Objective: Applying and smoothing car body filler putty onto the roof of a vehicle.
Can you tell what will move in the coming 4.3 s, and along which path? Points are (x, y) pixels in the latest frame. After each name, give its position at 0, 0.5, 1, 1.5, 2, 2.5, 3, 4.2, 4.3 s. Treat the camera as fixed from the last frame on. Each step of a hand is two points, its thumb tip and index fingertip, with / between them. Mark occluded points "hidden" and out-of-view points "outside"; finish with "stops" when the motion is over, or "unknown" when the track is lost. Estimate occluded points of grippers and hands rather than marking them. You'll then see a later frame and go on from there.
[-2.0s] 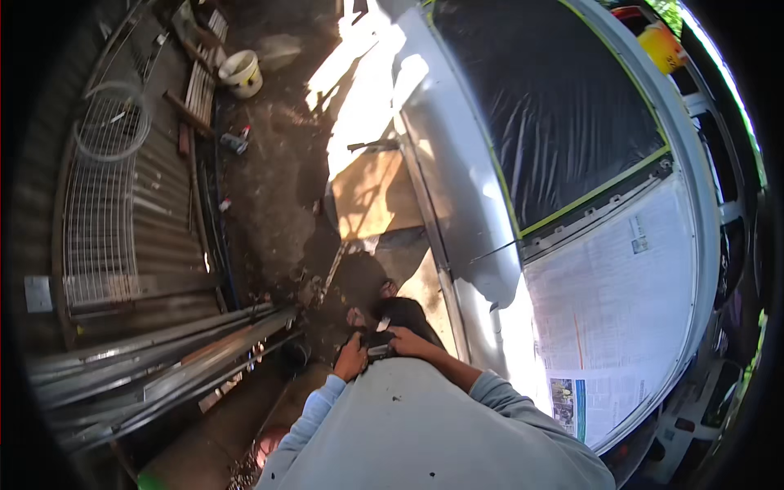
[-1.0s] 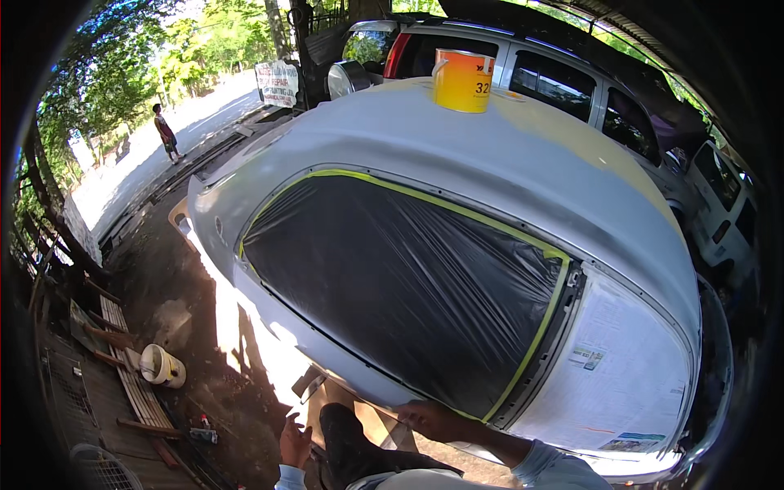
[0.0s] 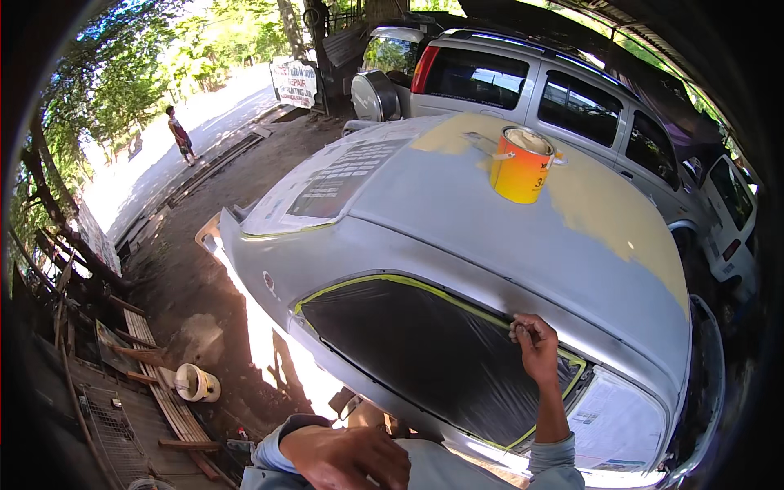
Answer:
orange and yellow body filler can: (522, 165) (522, 165) (522, 165) (522, 165) (526, 163) (616, 220) stops
left hand: outside outside (422, 396)/(458, 387) (499, 203)/(490, 172) (515, 194)/(511, 162) (596, 252)/(595, 205) (524, 222)/(529, 199) (449, 181)/(441, 162) (458, 199)/(455, 174)
right hand: (519, 328)/(516, 319) (538, 319)/(538, 306) (528, 297)/(530, 279) (523, 211)/(553, 192) (521, 193)/(550, 171) (604, 257)/(627, 244) (613, 279)/(627, 267) (544, 184)/(541, 164) (530, 178)/(529, 159)

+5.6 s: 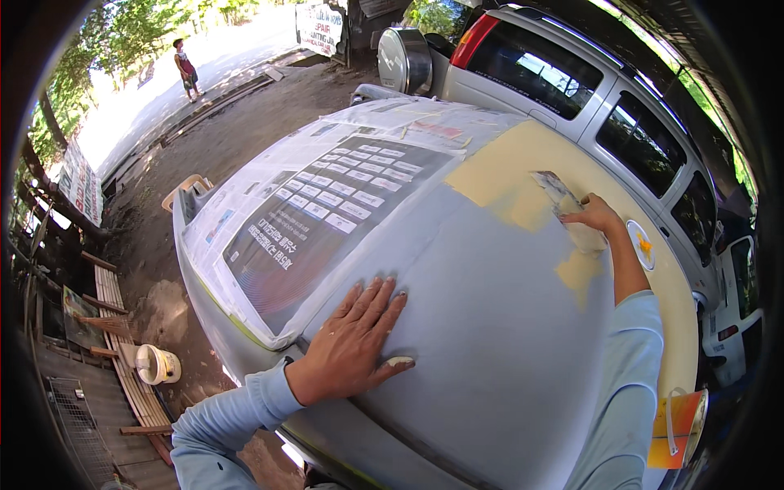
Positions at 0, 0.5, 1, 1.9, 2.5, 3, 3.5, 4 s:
long rectangular metal putty spreader: (564, 202) (562, 202) (610, 194) (585, 192) (498, 218) (581, 445) outside outside
short putty-coated spreader: (586, 233) (585, 231) (612, 220) (590, 210) (521, 258) outside outside outside
left hand: (408, 361)/(400, 296) (446, 286)/(442, 232) (442, 284)/(438, 231) (443, 286)/(439, 235) (433, 250)/(428, 211) (469, 471)/(502, 434) outside outside
right hand: (564, 222)/(585, 201) (567, 218)/(584, 208) (608, 194)/(613, 197) (585, 190)/(596, 193) (503, 222)/(513, 210) (573, 449)/(579, 438) outside outside

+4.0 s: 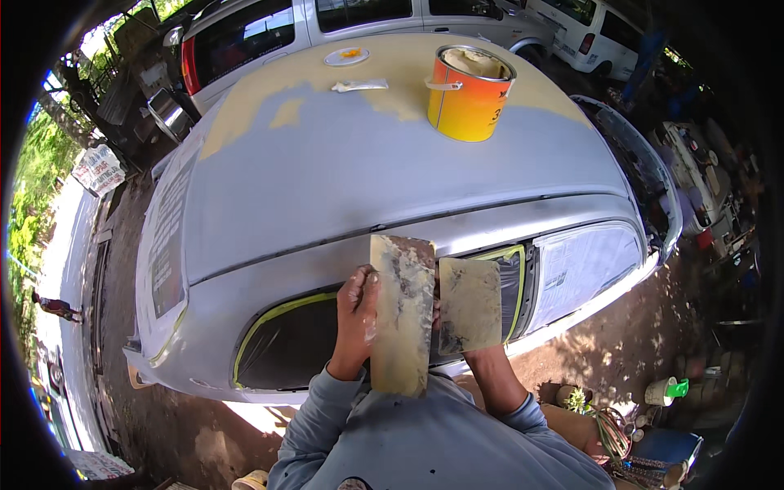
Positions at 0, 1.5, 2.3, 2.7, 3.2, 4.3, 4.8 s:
long rectangular metal putty spreader: (402, 314) (355, 338) (282, 376) (281, 469) (277, 437) (302, 452) (300, 480)
short putty-coated spreader: (469, 305) hidden (350, 395) (353, 412) (301, 437) (329, 445) (306, 471)
left hand: (376, 276)/(380, 270) (379, 384)/(357, 355) (299, 397)/(287, 389) (248, 458)/(247, 448) (273, 430)/(274, 415) (272, 475)/(258, 425) (283, 489)/(272, 453)
right hand: (470, 276)/(433, 268) (389, 308)/(345, 316) (341, 398)/(333, 393) (342, 411)/(331, 398) (289, 434)/(278, 413) (316, 443)/(305, 426) (290, 467)/(281, 450)

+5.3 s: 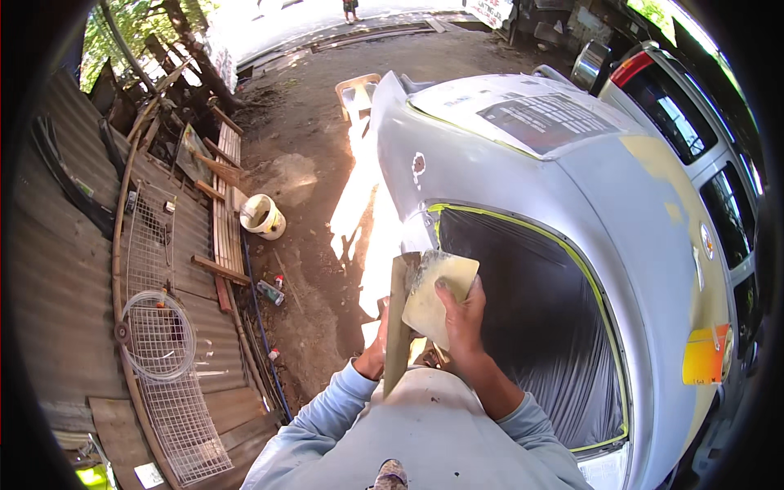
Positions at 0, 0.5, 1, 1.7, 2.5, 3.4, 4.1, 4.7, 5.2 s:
long rectangular metal putty spreader: (398, 321) (391, 336) (369, 305) (422, 284) (427, 295) (334, 287) (292, 313) (351, 382) (316, 365)
short putty-coated spreader: (439, 298) (431, 284) (444, 267) (435, 265) (409, 258) (422, 275) (408, 324) (460, 309) (438, 315)
left hand: (390, 297)/(418, 277) (374, 307)/(418, 311) (372, 321)/(371, 322) (426, 309)/(418, 279) (426, 319)/(424, 294) (330, 318)/(327, 307) (262, 276)/(282, 249) (374, 366)/(373, 359) (300, 344)/(317, 340)
right hand: (438, 286)/(451, 274) (427, 271)/(434, 252) (450, 253)/(453, 237) (436, 269)/(414, 270) (437, 251)/(394, 244) (429, 269)/(419, 274) (416, 310)/(413, 290) (464, 296)/(467, 285) (443, 307)/(442, 296)

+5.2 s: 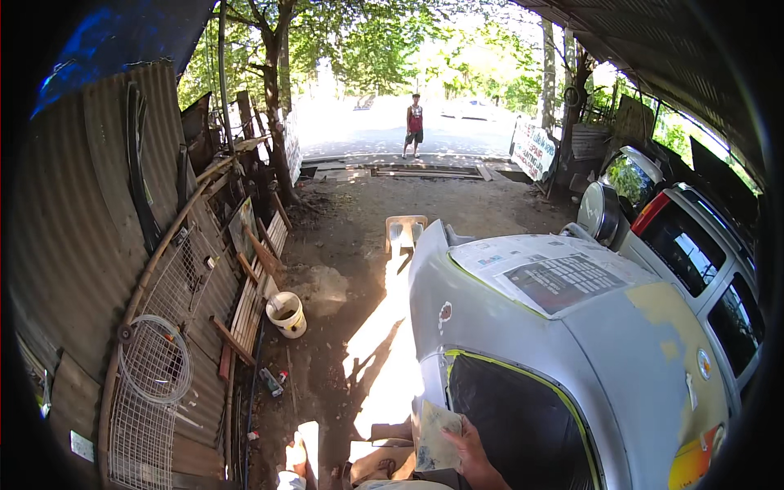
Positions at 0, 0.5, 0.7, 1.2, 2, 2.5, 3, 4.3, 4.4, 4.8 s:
long rectangular metal putty spreader: (309, 453) (394, 424) (377, 403) (364, 375) (364, 374) (363, 390) (372, 391) (388, 367) (419, 394) (379, 414)
short putty-coated spreader: (437, 435) (414, 427) (422, 414) (450, 387) (437, 394) (436, 394) (441, 377) (409, 389) (415, 389) (441, 392)
left hand: (301, 431)/(317, 434) (395, 403)/(405, 392) (387, 384)/(394, 373) (358, 371)/(355, 360) (366, 385)/(363, 379) (397, 404)/(391, 391) (404, 408)/(400, 397) (405, 404)/(403, 395) (419, 414)/(417, 403) (384, 407)/(385, 389)
right hand: (443, 428)/(444, 421) (408, 418)/(418, 410) (420, 406)/(430, 395) (461, 383)/(461, 368) (443, 384)/(453, 376) (441, 387)/(452, 380) (442, 369)/(457, 354) (412, 394)/(399, 378) (421, 386)/(413, 370) (449, 386)/(434, 367)

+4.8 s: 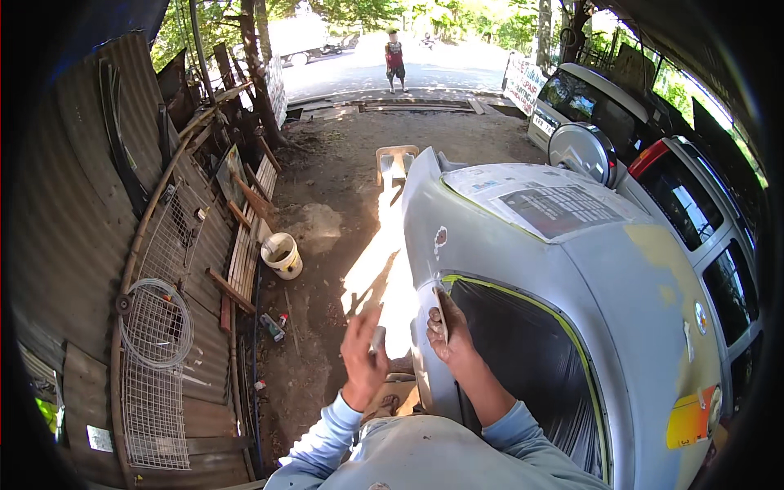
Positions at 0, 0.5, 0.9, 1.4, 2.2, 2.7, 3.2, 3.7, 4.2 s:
long rectangular metal putty spreader: (377, 341) (444, 363) (365, 309) (440, 305) (457, 285) (414, 314) (430, 352) (435, 391) hidden
short putty-coated spreader: (441, 315) (433, 316) (438, 337) (432, 354) (442, 326) (414, 345) (398, 357) (391, 389) hidden
left hand: (382, 332)/(381, 313) (422, 356)/(441, 340) (362, 303)/(358, 299) (384, 303)/(389, 310) (401, 444)/(421, 435) (429, 372)/(409, 333) (410, 375)/(392, 342) (388, 385)/(395, 366) (386, 391)/(391, 370)
right hand: (449, 307)/(432, 288) (440, 327)/(421, 325) (442, 335)/(436, 330) (439, 341)/(433, 348) (467, 315)/(453, 332) (417, 350)/(409, 358) (444, 359)/(435, 359) (446, 415)/(441, 422) (445, 443)/(437, 439)

